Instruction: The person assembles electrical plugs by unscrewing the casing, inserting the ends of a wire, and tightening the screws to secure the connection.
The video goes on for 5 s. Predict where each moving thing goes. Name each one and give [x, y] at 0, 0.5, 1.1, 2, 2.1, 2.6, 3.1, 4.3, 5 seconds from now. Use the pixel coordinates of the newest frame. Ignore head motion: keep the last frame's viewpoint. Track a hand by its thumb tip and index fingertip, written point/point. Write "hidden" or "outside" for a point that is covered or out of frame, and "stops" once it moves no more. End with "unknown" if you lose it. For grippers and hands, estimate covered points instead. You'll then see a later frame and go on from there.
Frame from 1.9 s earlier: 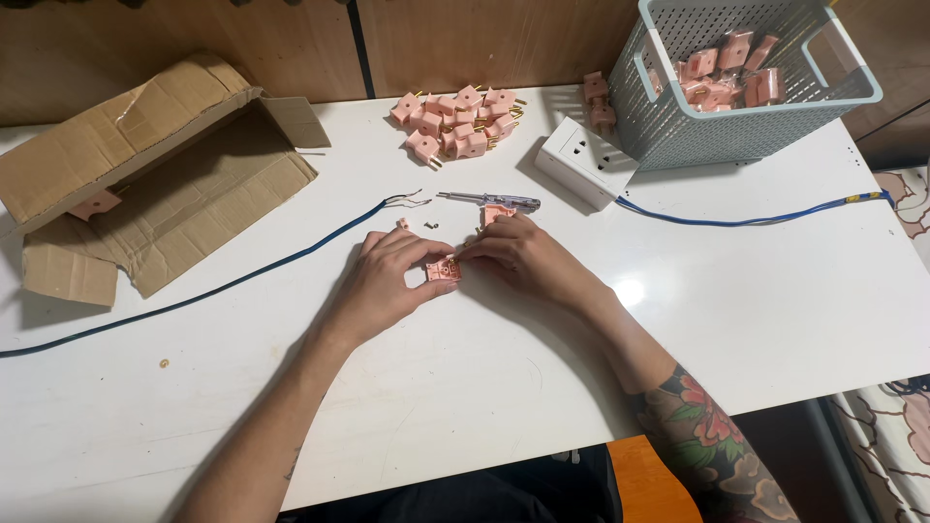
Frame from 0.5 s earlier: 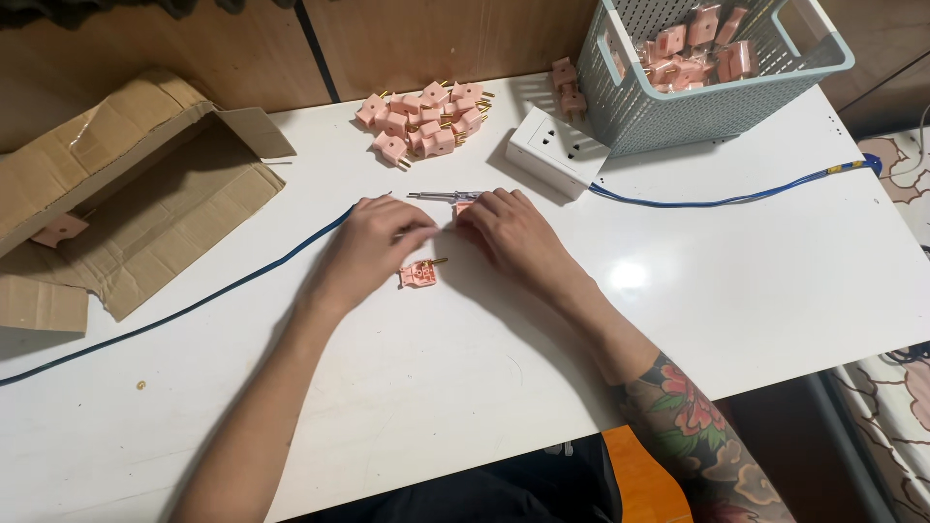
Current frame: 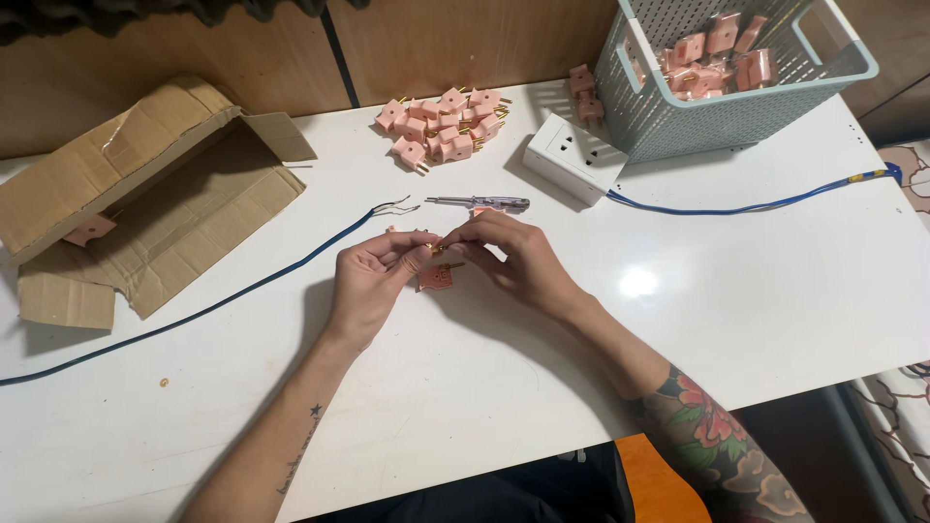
clear-handled tester screwdriver: [481, 202] [481, 202] [481, 202] [481, 202] [481, 202] [481, 202] [481, 202] [522, 181] [470, 233]
brass plug pin: [434, 248] [437, 251] [447, 270] [449, 264] [449, 264] [457, 261] stops
left hand: [431, 247]/[436, 236] [440, 254]/[441, 244] [443, 284]/[448, 265] [436, 288]/[439, 265] [435, 289]/[437, 265] [395, 243]/[393, 231] [407, 246]/[394, 227] [449, 286]/[445, 265] [451, 288]/[442, 266]
right hand: [454, 248]/[448, 242] [453, 251]/[445, 247] [457, 278]/[449, 273] [463, 280]/[457, 276] [465, 280]/[459, 276] [476, 248]/[469, 239] [484, 229]/[480, 223] [537, 162]/[540, 150] [480, 227]/[480, 209]

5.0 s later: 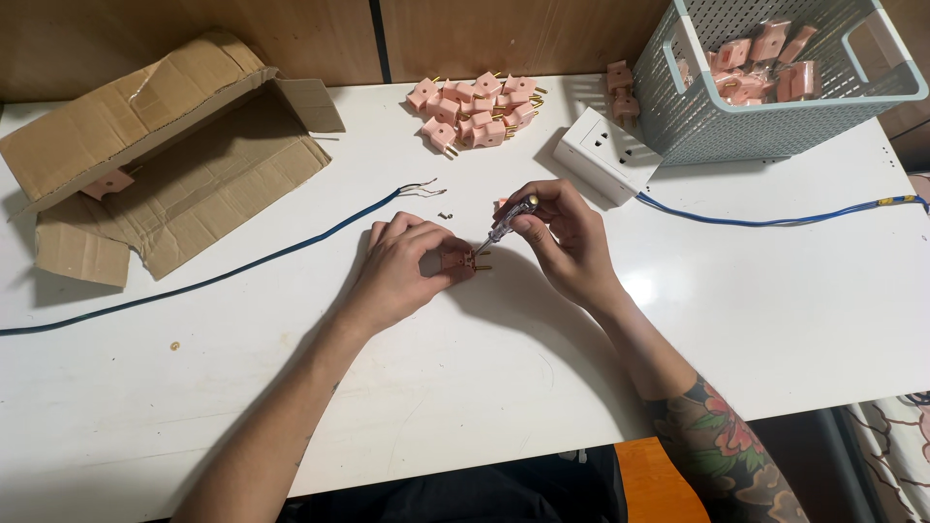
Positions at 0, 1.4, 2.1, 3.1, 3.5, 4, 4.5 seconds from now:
clear-handled tester screwdriver: [504, 222] [490, 233] [486, 233] [487, 236] [493, 233] [547, 171] [525, 185]
left hand: [473, 277]/[465, 254] [466, 276]/[466, 253] [467, 278]/[465, 257] [470, 275]/[465, 255] [460, 278]/[464, 251] [470, 278]/[464, 252] [471, 286]/[459, 234]
right hand: [513, 217]/[513, 199] [483, 250]/[485, 194] [484, 228]/[491, 195] [480, 235]/[480, 203] [481, 239]/[479, 204] [558, 167]/[578, 165] [524, 206]/[521, 180]

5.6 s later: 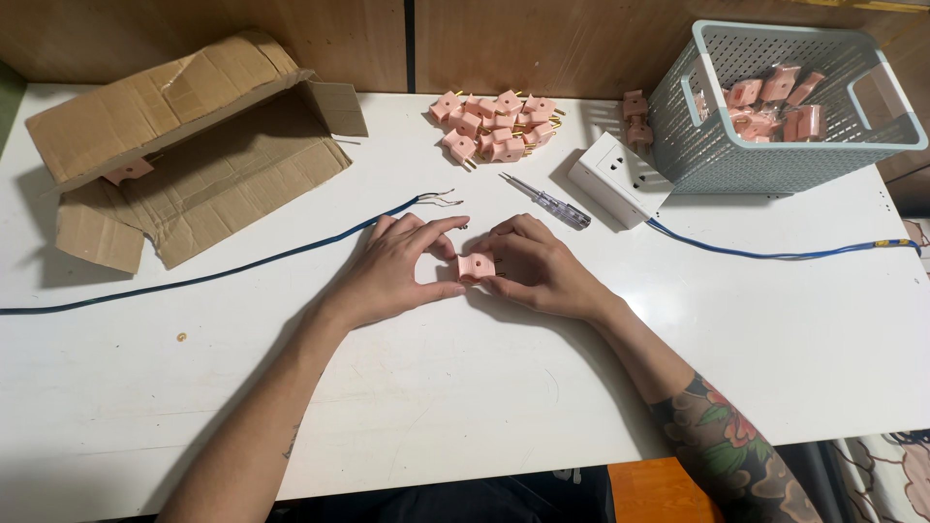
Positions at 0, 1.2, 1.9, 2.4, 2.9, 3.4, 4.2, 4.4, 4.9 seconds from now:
pink plug body with brass pins: [475, 269] [469, 239] [443, 204] [467, 236] [477, 227] [458, 216] [475, 231] stops
pink plug cover: [477, 264] [470, 236] [443, 203] [469, 235] [479, 226] [460, 215] [479, 231] stops
left hand: [462, 294]/[465, 225] [465, 250]/[457, 236] [428, 214]/[430, 212] [458, 235]/[468, 245] [461, 232]/[477, 227] [447, 224]/[458, 210] [489, 258]/[480, 231] stops
right hand: [482, 284]/[475, 252] [484, 253]/[479, 231] [473, 230]/[478, 226] [480, 232]/[481, 227] [509, 203]/[493, 192] [477, 248]/[481, 237] [484, 239]/[497, 232] [485, 236]/[499, 230] [502, 226]/[523, 186]

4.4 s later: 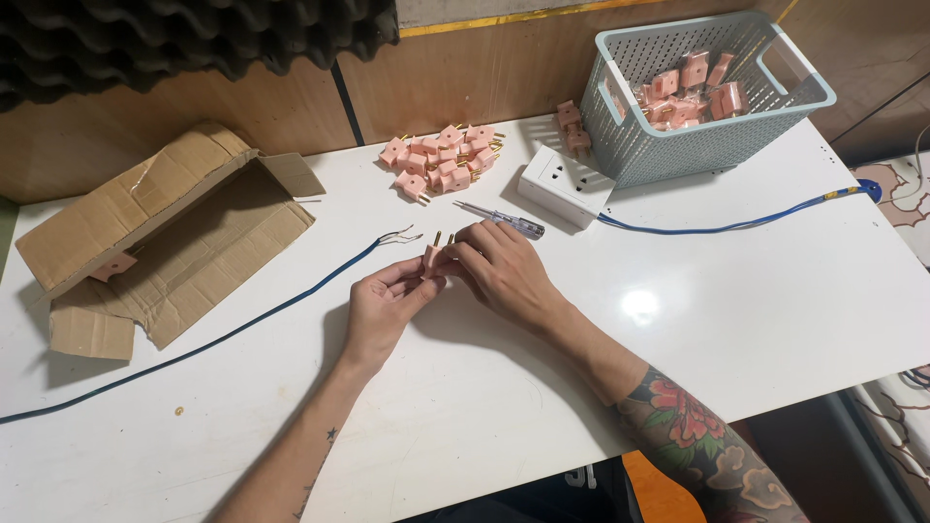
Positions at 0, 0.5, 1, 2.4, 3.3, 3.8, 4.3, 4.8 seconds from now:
pink plug body with brass pins: [434, 259] [437, 260] [393, 237] [382, 239] [394, 251] [401, 258] [388, 270] [391, 265]
pink plug cover: [434, 259] [437, 260] [393, 237] [382, 239] [394, 251] [401, 258] [388, 270] [391, 265]
clear-handled tester screwdriver: [503, 219] [503, 219] [490, 217] [429, 252] [437, 259] [462, 257] [448, 263] [437, 268]
left hand: [446, 282]/[440, 260] [446, 279]/[441, 259] [398, 250]/[393, 240] [392, 254]/[379, 251] [390, 268]/[384, 278] [400, 269]/[396, 281] [385, 278]/[381, 287] [381, 276]/[379, 283]
right hand: [441, 262]/[453, 255] [455, 250]/[466, 210] [486, 231]/[487, 211] [453, 262]/[442, 250] [449, 257]/[442, 260] [456, 270]/[465, 255] [446, 271]/[454, 260] [443, 259]/[432, 270]

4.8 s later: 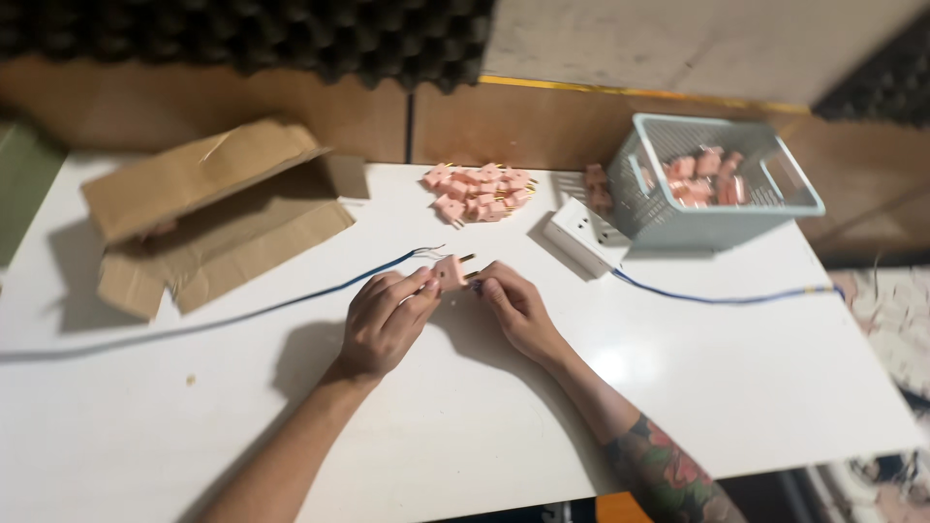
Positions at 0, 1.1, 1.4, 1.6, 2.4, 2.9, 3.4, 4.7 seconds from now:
pink plug body with brass pins: [449, 273] [460, 280] [460, 280] [455, 273] [431, 256] [446, 250] [209, 236] hidden
pink plug cover: [449, 273] [458, 281] [459, 281] [454, 273] [432, 254] [449, 248] [218, 235] hidden
clear-handled tester screwdriver: [477, 286] [482, 285] [490, 283] [486, 286] [500, 264] stops
left hand: [436, 282]/[435, 287] [443, 285]/[447, 290] [446, 286]/[447, 291] [441, 282]/[442, 286] [421, 264]/[419, 267] [439, 265]/[429, 244] [381, 251]/[340, 208] [401, 248]/[364, 214]
right hand: [483, 280]/[468, 289] [485, 280]/[472, 281] [479, 288]/[479, 280] [480, 288]/[474, 284] [508, 271]/[505, 258] [456, 253]/[462, 225] [225, 232]/[231, 218] [377, 248]/[336, 209]

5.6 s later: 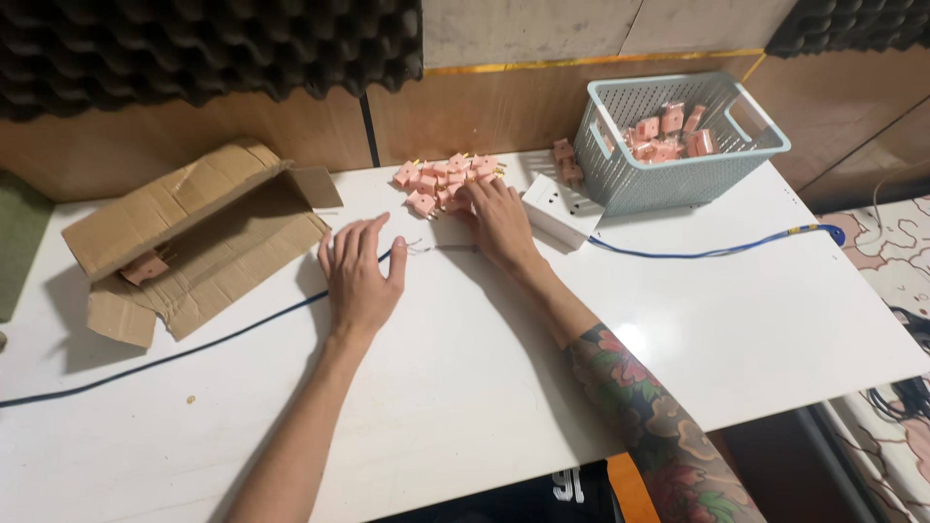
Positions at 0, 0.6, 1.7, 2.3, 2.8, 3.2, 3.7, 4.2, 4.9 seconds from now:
clear-handled tester screwdriver: [466, 247] hidden [495, 237] [474, 260] [472, 264] [458, 266] [454, 259] stops
pink two-pin plug: [459, 200] [437, 263] [434, 285] [443, 289] stops
left hand: [401, 242]/[387, 218] [452, 277]/[440, 244] [456, 296]/[435, 265] [456, 301]/[443, 276] [457, 304]/[443, 279] stops
right hand: [458, 212]/[460, 197] [463, 250]/[461, 218] [497, 231]/[494, 216] [469, 268]/[467, 244] [469, 273]/[463, 250] [458, 275]/[452, 245] [458, 255]/[441, 233] [452, 255]/[433, 229] [463, 251]/[445, 225]

